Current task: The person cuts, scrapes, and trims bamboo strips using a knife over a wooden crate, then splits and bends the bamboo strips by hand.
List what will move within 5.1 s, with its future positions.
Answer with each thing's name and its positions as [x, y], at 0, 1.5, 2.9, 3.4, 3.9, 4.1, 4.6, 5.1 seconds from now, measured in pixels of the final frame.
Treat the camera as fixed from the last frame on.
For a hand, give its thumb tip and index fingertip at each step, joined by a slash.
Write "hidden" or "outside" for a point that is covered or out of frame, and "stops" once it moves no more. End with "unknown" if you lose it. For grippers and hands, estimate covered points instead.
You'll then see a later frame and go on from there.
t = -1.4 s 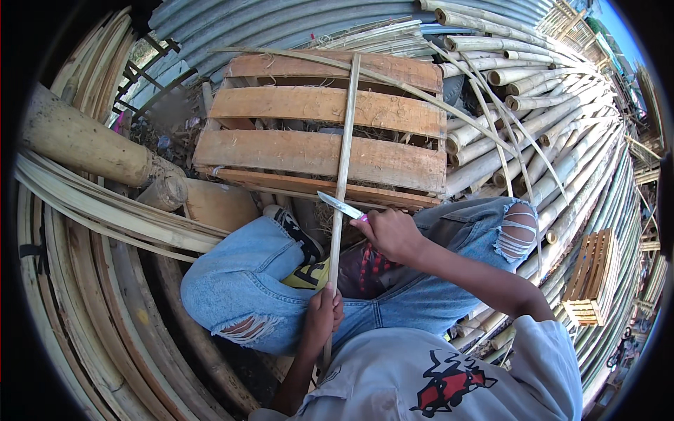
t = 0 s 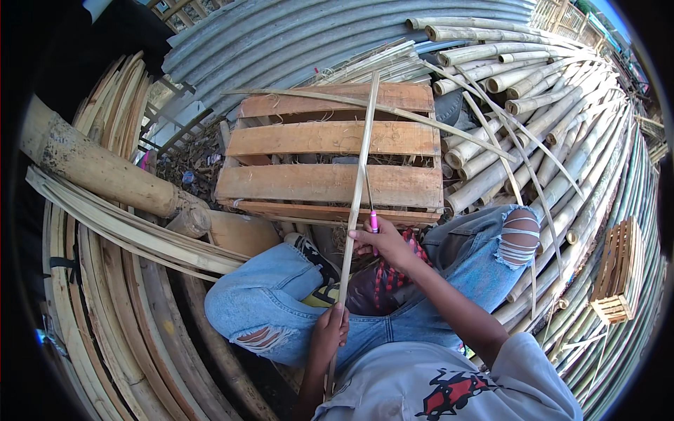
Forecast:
knife with pink handle: [372, 208] [372, 211] [410, 126] [416, 104] [456, 91] [468, 87] [438, 82] [438, 71]
long thin bamboo strip: [356, 205] [375, 216] [385, 162] [385, 169] [396, 175] [403, 164] [397, 151] [405, 140]
left hand: [338, 305]/[345, 322] [355, 268]/[358, 288] [361, 238]/[363, 264] [361, 253]/[364, 279] [357, 272]/[362, 294] [362, 254]/[363, 279] [359, 241]/[358, 273] [381, 224]/[385, 251]
right hand: [351, 233]/[368, 236] [379, 216]/[392, 213] [411, 130]/[425, 149] [424, 106]/[434, 125] [455, 94]/[458, 106] [462, 90]/[462, 106] [417, 99]/[436, 101] [413, 88]/[434, 95]

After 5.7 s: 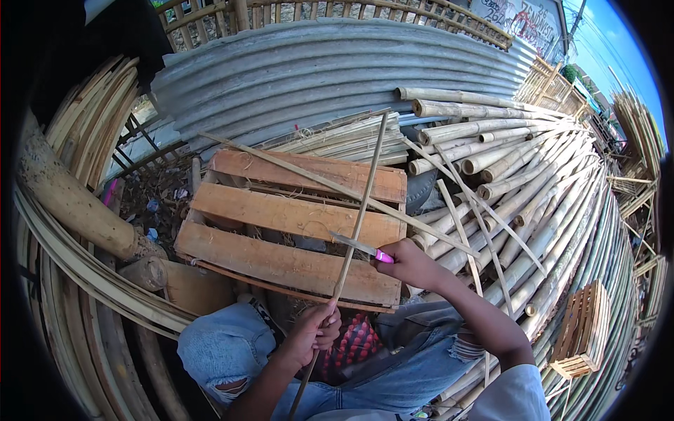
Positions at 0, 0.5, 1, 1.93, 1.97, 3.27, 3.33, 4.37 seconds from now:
knife with pink handle: [373, 252] [360, 258] [369, 245] [350, 292] [348, 298] [330, 279] [327, 274] [326, 255]
long thin bamboo strip: [352, 242] [348, 249] [350, 253] [336, 262] [335, 262] [324, 253] [320, 253] [326, 239]
left hand: [331, 301]/[330, 322] [328, 302]/[330, 327] [329, 305]/[329, 327] [323, 306]/[323, 312] [324, 305]/[323, 308] [317, 295]/[318, 310] [315, 290]/[317, 305] [323, 258]/[322, 271]
right hand: [373, 265]/[386, 266] [366, 260]/[375, 261] [373, 249]/[383, 254] [362, 285]/[372, 284] [359, 295]/[369, 293] [339, 281]/[351, 280] [336, 275]/[349, 274] [334, 261]/[344, 265]

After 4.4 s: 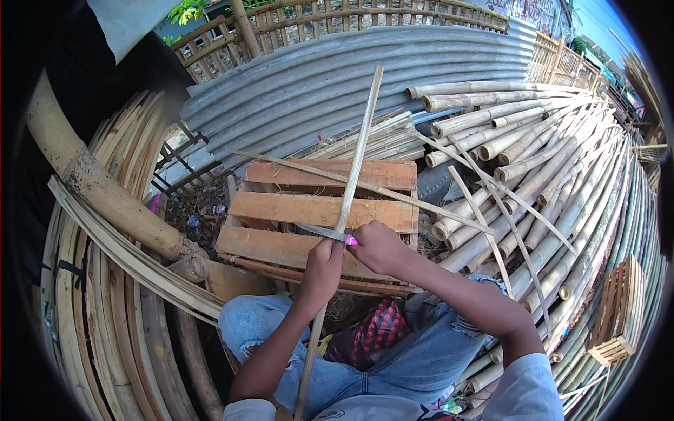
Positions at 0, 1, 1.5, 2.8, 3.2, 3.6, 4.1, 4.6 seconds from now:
knife with pink handle: [343, 238] [356, 208] [350, 246] [418, 178] [363, 227] [386, 163] [419, 157] [401, 181]
long thin bamboo strip: [341, 223] [346, 224] [346, 231] [340, 238] [336, 237] [341, 235] [357, 241] [353, 236]
left hand: [340, 239]/[340, 251] [346, 247]/[342, 258] [340, 260]/[336, 273] [329, 271]/[327, 284] [324, 272]/[324, 288] [330, 274]/[327, 283] [335, 286]/[330, 299] [336, 282]/[331, 293]
right hand: [351, 242]/[361, 246] [373, 203]/[381, 209] [361, 247]/[372, 250] [417, 187]/[422, 190] [371, 229]/[383, 229] [389, 172]/[398, 179] [426, 164]/[435, 170] [409, 181]/[418, 185]

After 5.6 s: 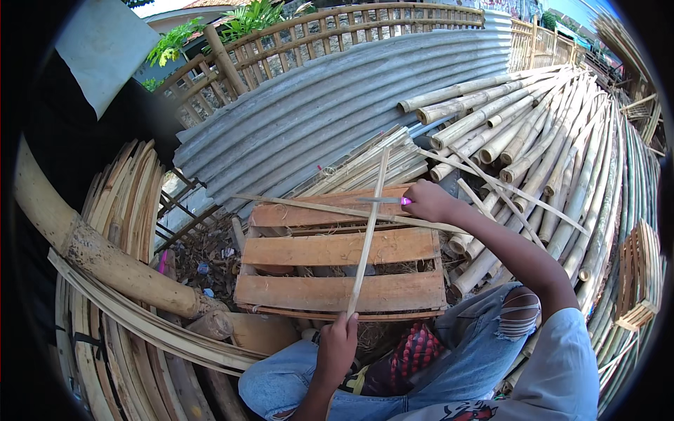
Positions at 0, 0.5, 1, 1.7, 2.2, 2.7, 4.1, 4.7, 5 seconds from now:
knife with pink handle: [398, 201] [409, 160] [404, 182] [438, 152] [402, 172] [394, 208] [390, 207] [403, 154] [388, 199]
long thin bamboo strip: [361, 268] [371, 267] [373, 269] [375, 266] [367, 265] [364, 267] [364, 260] [377, 269] [367, 267]
right hand: [406, 200]/[413, 202] [415, 163]/[424, 168] [408, 194]/[417, 198] [437, 158]/[444, 160] [406, 181]/[416, 184] [404, 206]/[411, 205] [395, 206]/[406, 205] [401, 169]/[410, 172] [392, 201]/[400, 202]

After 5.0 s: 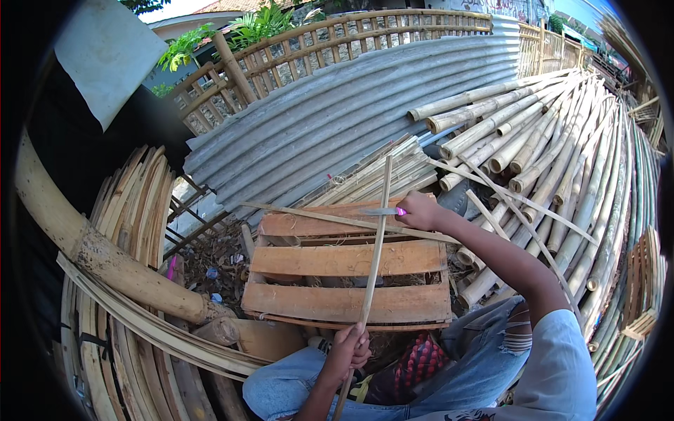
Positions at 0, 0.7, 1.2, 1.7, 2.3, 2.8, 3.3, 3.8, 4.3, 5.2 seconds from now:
knife with pink handle: [394, 212] [415, 168] [383, 230] [401, 172] [403, 169] [419, 206] [413, 273] stops
long thin bamboo strip: [372, 279] [367, 276] [365, 275] [370, 278] [376, 283] [363, 276] [412, 247] [435, 223] [379, 219] [374, 186]
right hand: [399, 213]/[407, 214] [414, 173]/[421, 178] [388, 231]/[396, 229] [400, 183]/[409, 187] [409, 176]/[418, 179] [422, 215]/[427, 211] [467, 175]/[471, 164] [486, 186]/[487, 177] [504, 187]/[505, 181] [502, 179]/[512, 178]

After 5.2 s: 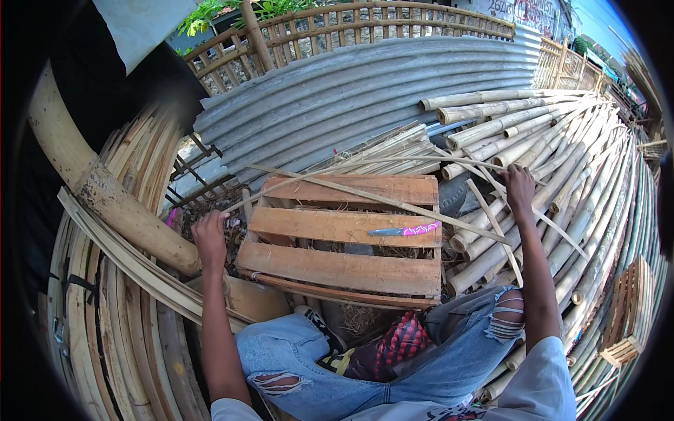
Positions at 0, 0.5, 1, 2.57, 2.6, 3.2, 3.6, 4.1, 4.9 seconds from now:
long thin bamboo strip: [379, 159] [381, 170] [388, 210] [388, 227] [384, 228] [371, 233] [355, 234] [383, 227] [376, 214]
left hand: [220, 217]/[218, 219] [218, 214]/[216, 216] [238, 223]/[231, 219] [285, 233]/[272, 226] [290, 237]/[275, 229] [307, 241]/[299, 233] [315, 245]/[302, 236] [309, 248]/[300, 235] [232, 254]/[227, 244]
right hand: [500, 173]/[510, 175] [519, 187]/[529, 192] [521, 210]/[532, 212] [291, 237]/[278, 222] [290, 243]/[279, 228] [290, 253]/[284, 244] [325, 187]/[323, 178] [272, 241]/[263, 233] [370, 224]/[385, 212]

